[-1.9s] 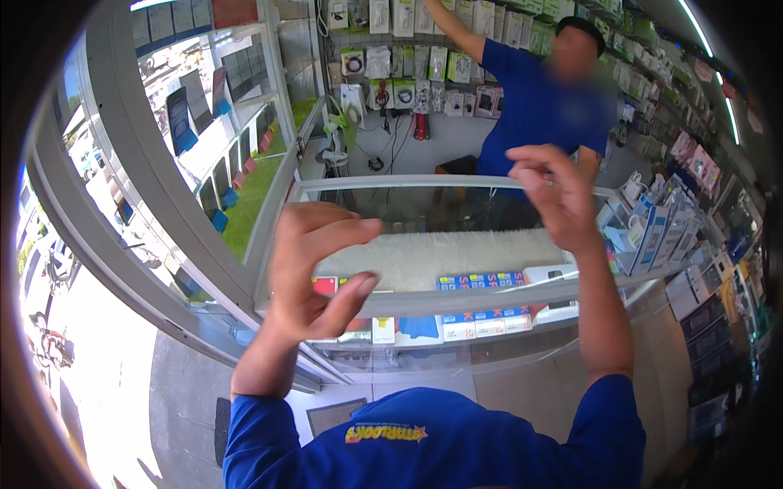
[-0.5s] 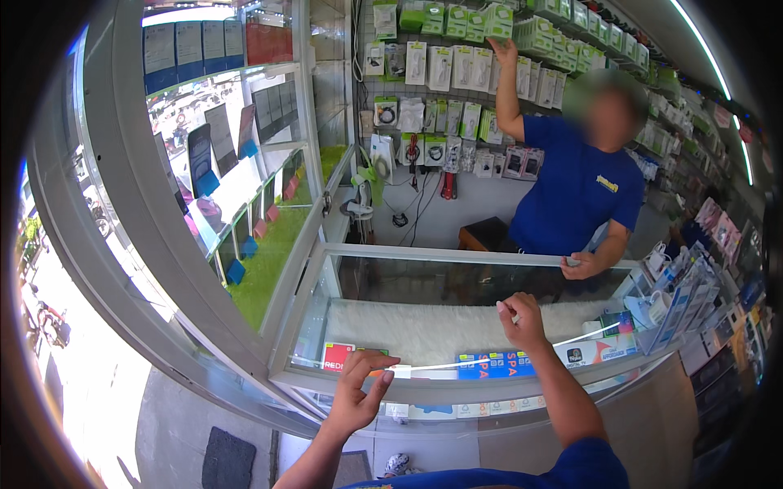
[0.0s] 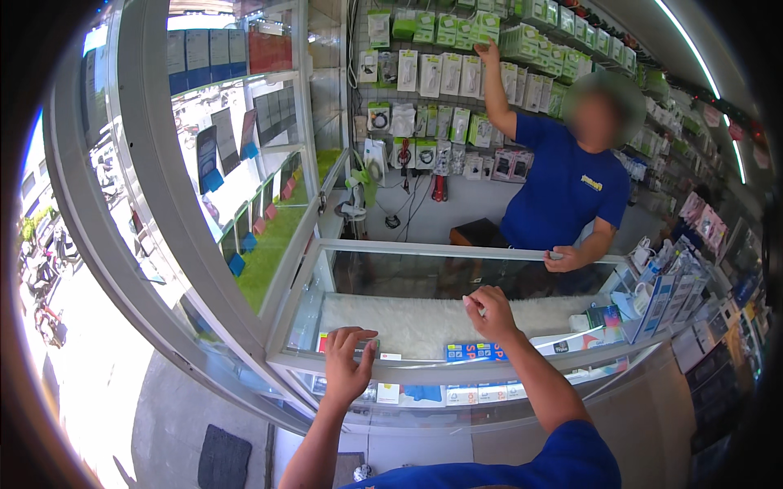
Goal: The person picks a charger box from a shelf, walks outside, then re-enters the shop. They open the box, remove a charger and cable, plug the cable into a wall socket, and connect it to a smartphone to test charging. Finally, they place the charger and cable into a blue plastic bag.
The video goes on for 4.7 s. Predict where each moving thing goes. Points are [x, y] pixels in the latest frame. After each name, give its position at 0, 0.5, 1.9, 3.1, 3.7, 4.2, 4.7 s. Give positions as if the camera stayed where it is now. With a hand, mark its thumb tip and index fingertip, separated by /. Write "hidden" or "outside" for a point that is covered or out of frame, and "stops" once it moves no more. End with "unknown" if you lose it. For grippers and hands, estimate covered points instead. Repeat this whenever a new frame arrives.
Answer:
green and white charger box: hidden hidden hidden [530, 35] [530, 35] [530, 35] [463, 247]
left hand: [374, 344]/[373, 336] [334, 387]/[336, 382] [406, 341]/[400, 331] [390, 335]/[387, 332] [391, 332]/[389, 330] [439, 302]/[423, 284] [496, 257]/[476, 239]
right hand: [468, 301]/[473, 307] [474, 299]/[480, 304] [441, 80]/[441, 56] [412, 256]/[426, 238] [436, 248]/[439, 241] [501, 302]/[510, 308] [513, 325]/[515, 322]

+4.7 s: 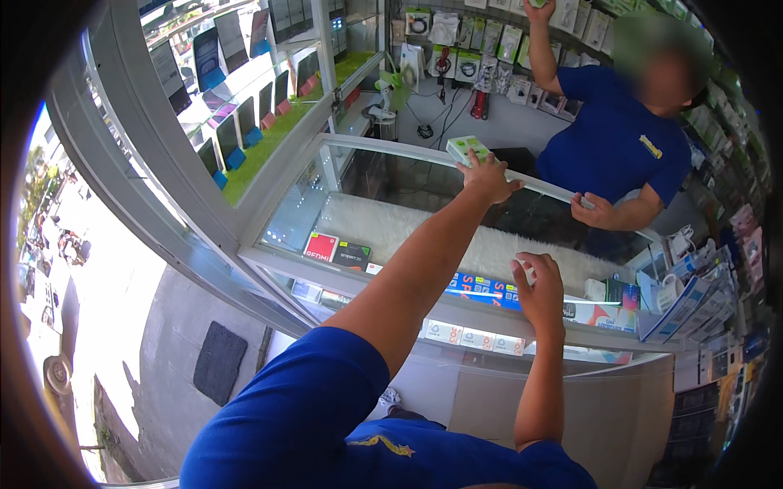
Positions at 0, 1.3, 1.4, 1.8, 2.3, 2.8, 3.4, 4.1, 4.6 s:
green and white charger box: [469, 153] [109, 395] [97, 402] hidden hidden hidden hidden hidden hidden
left hand: [518, 182]/[501, 157] [156, 465]/[150, 462] [170, 459]/[168, 456] [117, 428]/[127, 429] [104, 438]/[110, 443] unknown
right hand: [516, 265]/[521, 262] [116, 375]/[120, 378] [112, 380]/[116, 382] [109, 403]/[114, 407] [103, 431]/[110, 431] [96, 455]/[101, 458] unknown

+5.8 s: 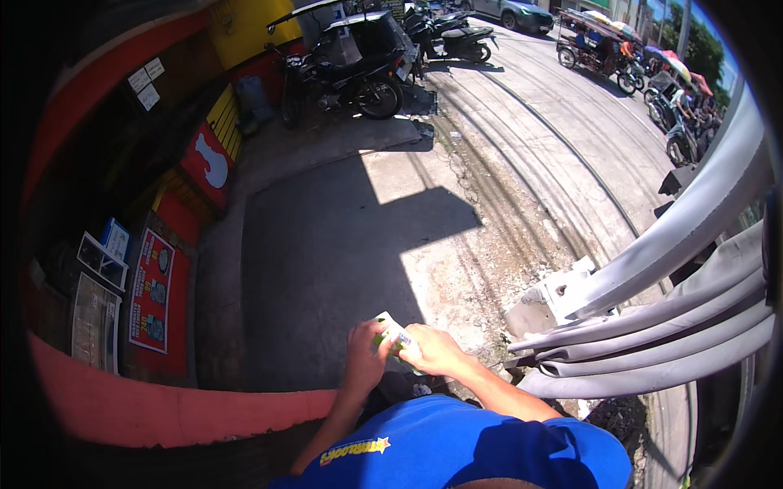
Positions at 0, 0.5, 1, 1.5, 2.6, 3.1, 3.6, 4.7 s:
green and white charger box: [394, 337] [442, 177] [448, 105] [470, 76] [457, 41] [426, 37] [393, 33] [336, 28]
left hand: [394, 341]/[385, 330] [441, 172]/[438, 171] [445, 102]/[444, 103] [470, 74]/[468, 76] [455, 40]/[454, 41] [424, 37]/[423, 37] [391, 34]/[389, 35] [314, 20]/[310, 20]
right hand: [401, 353]/[408, 341] [440, 185]/[447, 183] [447, 106]/[453, 106] [468, 75]/[472, 75] [457, 42]/[457, 42] [428, 36]/[427, 36] [394, 33]/[393, 33] [336, 27]/[337, 28]

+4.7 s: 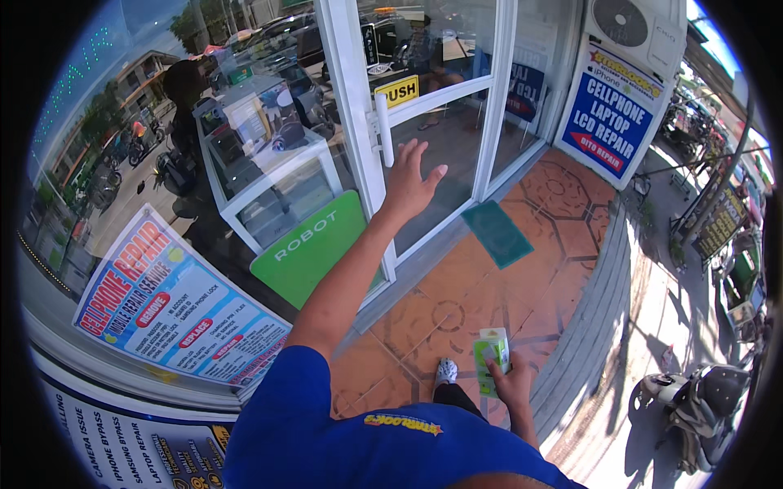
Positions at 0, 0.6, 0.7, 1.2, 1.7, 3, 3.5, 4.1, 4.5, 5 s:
green and white charger box: [492, 361] [485, 176] [475, 167] [426, 123] [397, 97] [370, 89] [383, 80] [337, 63] [310, 69] [285, 78]
white-framed glass door with PUSH sign: [431, 110] [422, 64] [412, 63] [386, 63] [381, 63] [396, 46] [393, 50] hidden hidden hidden
left hand: [442, 170]/[423, 144] [389, 108]/[372, 101] [379, 107]/[364, 101] [357, 104]/[345, 102] [353, 94]/[341, 89] [379, 63]/[378, 57] [376, 55]/[377, 52] [335, 61]/[335, 64] [310, 68]/[307, 71] [286, 76]/[283, 80]
right hand: [491, 363]/[502, 355] [484, 175]/[489, 177] [473, 165]/[479, 167] [428, 122]/[427, 123] [401, 98]/[397, 95] [368, 87]/[369, 86] [382, 78]/[386, 78] [338, 62]/[339, 64] [315, 62]/[314, 65] [268, 58]/[268, 61]

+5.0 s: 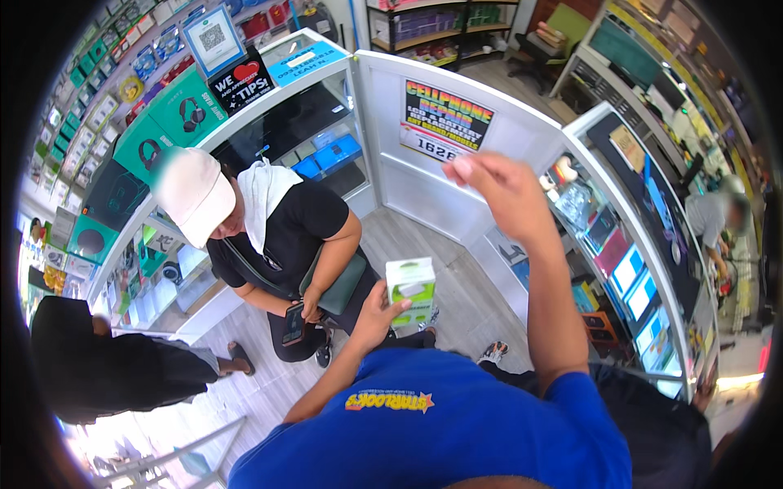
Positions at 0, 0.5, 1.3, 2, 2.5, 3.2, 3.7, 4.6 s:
green and white charger box: [411, 292] [377, 190] [366, 115] [414, 95] [429, 53] [499, 39] [413, 29] [392, 55]
white swing gate with repair poster: [440, 153] [446, 136] [418, 103] [469, 86] [500, 70] [517, 34] [446, 29] [413, 42]
left hand: [411, 301]/[406, 281] [383, 198]/[366, 187] [369, 117]/[358, 114] [409, 92]/[406, 94] [426, 47]/[427, 53] [511, 33]/[507, 45] [412, 26]/[405, 41] [389, 46]/[374, 70]
right hand: [462, 165]/[453, 173] [365, 45]/[367, 51] [350, 63]/[350, 72] [452, 39]/[459, 43] [522, 46]/[531, 57] [498, 37]/[500, 40] [385, 53]/[392, 69] [359, 89]/[368, 99]

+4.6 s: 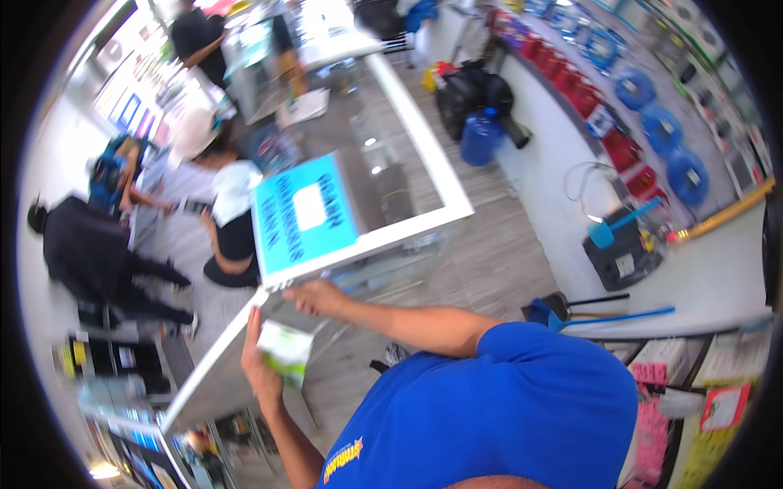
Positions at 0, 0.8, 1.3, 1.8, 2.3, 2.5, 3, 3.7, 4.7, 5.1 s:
green and white charger box: [284, 351] [546, 152] [489, 78] [428, 38] [392, 7] [365, 0] outside [334, 3] [339, 21] outside
white swing gate with repair poster: [232, 373] [504, 212] hidden hidden hidden hidden hidden hidden hidden hidden
left hand: [257, 343]/[259, 314] [542, 150]/[528, 142] [484, 80]/[473, 75] [422, 33]/[419, 36] [384, 1]/[385, 8] outside outside outside/[321, 6] [346, 12]/[330, 26] outside
right hand: [288, 294]/[295, 305] [562, 157]/[562, 144] [512, 78]/[506, 71] [446, 34]/[445, 31] [405, 2]/outside outside outside outside [305, 35]/[301, 44] outside/[314, 5]

